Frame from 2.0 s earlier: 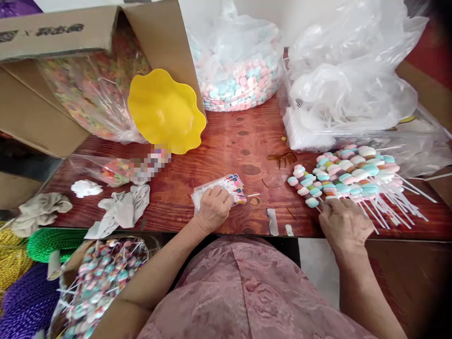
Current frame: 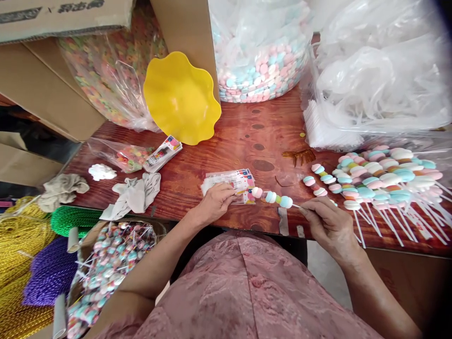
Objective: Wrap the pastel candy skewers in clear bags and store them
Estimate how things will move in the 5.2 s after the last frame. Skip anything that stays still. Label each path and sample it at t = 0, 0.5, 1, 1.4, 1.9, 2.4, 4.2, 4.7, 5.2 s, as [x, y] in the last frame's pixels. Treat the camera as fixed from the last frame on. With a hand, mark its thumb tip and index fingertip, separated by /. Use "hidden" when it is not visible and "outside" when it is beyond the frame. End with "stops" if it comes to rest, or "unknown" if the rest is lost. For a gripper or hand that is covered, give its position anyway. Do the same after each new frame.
pastel marshmallow skewer with green jelly: [270, 197] [270, 199] [272, 195] [269, 200] [265, 204] [259, 204] [252, 209] [261, 215] [256, 216]
clear printed candy bag: [232, 196] [232, 195] [232, 197] [231, 194] [233, 199] [232, 199] hidden [238, 215] [235, 216]
left hand: [237, 197]/[239, 200] [238, 196]/[233, 200] [237, 197]/[239, 200] [238, 197]/[238, 199] [238, 200]/[237, 207] [242, 201]/[249, 196] unknown
right hand: [305, 210]/[300, 212] [304, 210]/[300, 211] [313, 202]/[307, 202] [308, 211]/[301, 210] [304, 213]/[297, 214] [301, 216]/[293, 213] [284, 205]/[275, 206] [293, 205]/[292, 209] [285, 206]/[290, 215]

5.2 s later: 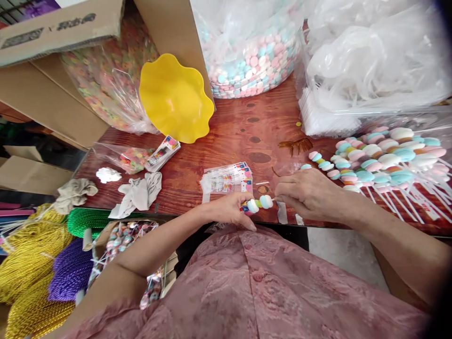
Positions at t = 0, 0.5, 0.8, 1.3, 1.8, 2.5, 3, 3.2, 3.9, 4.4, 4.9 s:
pastel marshmallow skewer with green jelly: [251, 205] [256, 203] [255, 191] [239, 192] [220, 168] [219, 162] [222, 164] [220, 166] [210, 161] [218, 157] [231, 171]
clear printed candy bag: [232, 207] [227, 197] [224, 191] [220, 182] [196, 160] [197, 148] [202, 150] [201, 152] [199, 154] [214, 152] [230, 168]
left hand: [256, 230]/[252, 212] [247, 205]/[265, 186] [249, 193]/[265, 175] [203, 186]/[227, 196] [188, 142]/[193, 158] [197, 130]/[200, 146] [201, 131]/[207, 147] [203, 136]/[206, 153] [209, 140]/[206, 156] [234, 156]/[236, 170] [253, 220]/[243, 227]
right hand: [278, 193]/[285, 202] [283, 197]/[284, 203] [280, 192]/[278, 197] [264, 201]/[263, 206] [249, 185]/[243, 182] [250, 180]/[240, 174] [244, 180]/[241, 183] [238, 179]/[244, 194] [234, 178]/[233, 182] [237, 180]/[233, 185] [252, 212]/[249, 212]

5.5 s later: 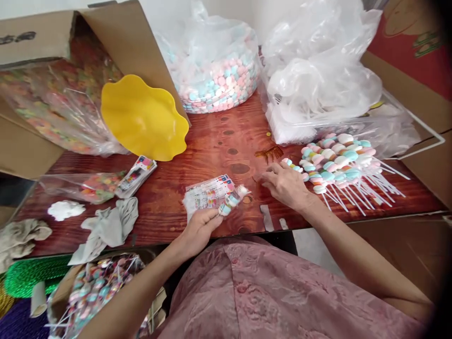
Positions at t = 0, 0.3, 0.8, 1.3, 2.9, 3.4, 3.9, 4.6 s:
pastel marshmallow skewer with green jelly: [230, 202] [225, 192] [225, 177] [224, 181] [251, 249] [209, 231] [190, 245] hidden
clear printed candy bag: [232, 201] [225, 191] [226, 175] [225, 179] [252, 250] [209, 233] [189, 246] hidden
gold twist tie: [256, 180] [258, 177] [221, 201] [214, 195] hidden hidden hidden hidden
left hand: [222, 218]/[220, 229] [223, 207]/[217, 218] [222, 195]/[221, 204] [219, 195]/[215, 209] [230, 237]/[220, 238] unknown
right hand: [263, 182]/[258, 182] [265, 180]/[261, 181] [229, 198]/[214, 196] [224, 199]/[214, 189] [238, 222]/[239, 222] [218, 221]/[221, 222] [202, 244]/[192, 252] [186, 254]/[180, 256]

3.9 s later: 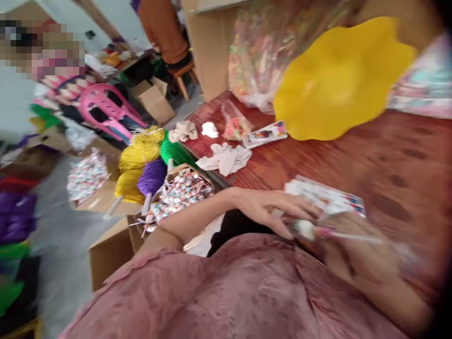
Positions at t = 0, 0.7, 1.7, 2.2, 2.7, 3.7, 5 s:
pastel marshmallow skewer with red jelly: outside outside outside outside outside [383, 239] [360, 233]
clear printed candy bag: [348, 209] [348, 209] [343, 204] [342, 205] [342, 199] [340, 205] [343, 220]
right hand: [316, 239]/[308, 237] [290, 230]/[281, 225] outside outside outside outside/[444, 277] outside/[437, 273]

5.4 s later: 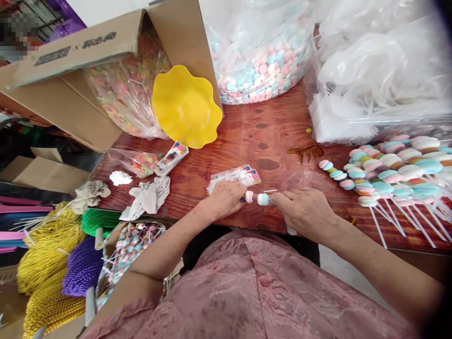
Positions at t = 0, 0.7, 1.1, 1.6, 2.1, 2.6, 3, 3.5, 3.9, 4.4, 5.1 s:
pastel marshmallow skewer with red jelly: [247, 197] [241, 205] [237, 200] [229, 200] [239, 195] [255, 171] [244, 171] [231, 174] [236, 174] [231, 177] [225, 178]
clear printed candy bag: [230, 198] [229, 200] [228, 201] [224, 200] [212, 185] [235, 143] [216, 153] [209, 155] [214, 159] [215, 164] [209, 165]
left hand: [243, 201]/[240, 197] [244, 206]/[237, 204] [235, 213]/[237, 186] [224, 206]/[225, 199] [229, 195]/[244, 188] [231, 166]/[219, 145] [213, 124]/[219, 146] [203, 130]/[212, 154] [216, 137]/[220, 160] [225, 152]/[227, 169] [220, 155]/[223, 174]
right hand: [283, 200]/[276, 204] [270, 206]/[264, 211] [266, 199]/[263, 204] [257, 200]/[252, 204] [259, 202]/[258, 207] [266, 191]/[261, 191] [274, 188]/[264, 179] [248, 195]/[245, 200] [268, 190]/[255, 178] [245, 189]/[251, 205] [240, 192]/[249, 204]

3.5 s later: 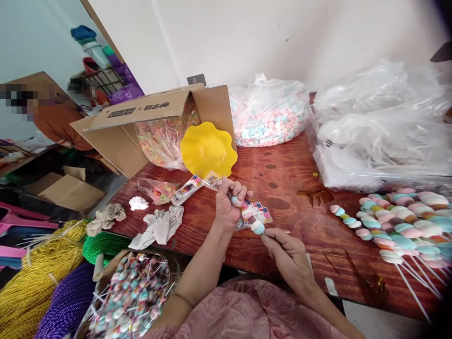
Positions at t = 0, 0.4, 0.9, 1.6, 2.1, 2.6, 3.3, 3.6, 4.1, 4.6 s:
pastel marshmallow skewer with red jelly: [246, 213] [251, 213] [246, 216] [240, 216] [236, 216] [237, 215] [240, 211] [237, 215] [238, 215] [246, 209]
clear printed candy bag: [228, 194] [232, 197] [234, 202] [228, 202] [222, 204] [226, 206] [231, 200] [229, 204] [232, 208] [244, 203]
left hand: [226, 173]/[231, 193] [235, 179]/[237, 198] [244, 194]/[243, 208] [238, 195]/[239, 212] [225, 190]/[231, 204] [225, 193]/[235, 208] [229, 202]/[241, 200] [235, 196]/[237, 202] [246, 201]/[243, 214] [264, 216]/[266, 225]
right hand: [263, 236]/[259, 241] [282, 233]/[269, 219] [259, 229]/[265, 247] [254, 232]/[263, 246] [258, 233]/[254, 238] [257, 236]/[258, 247] [255, 232]/[256, 241] [254, 233]/[252, 240] [253, 238]/[255, 248] [255, 237]/[254, 245]

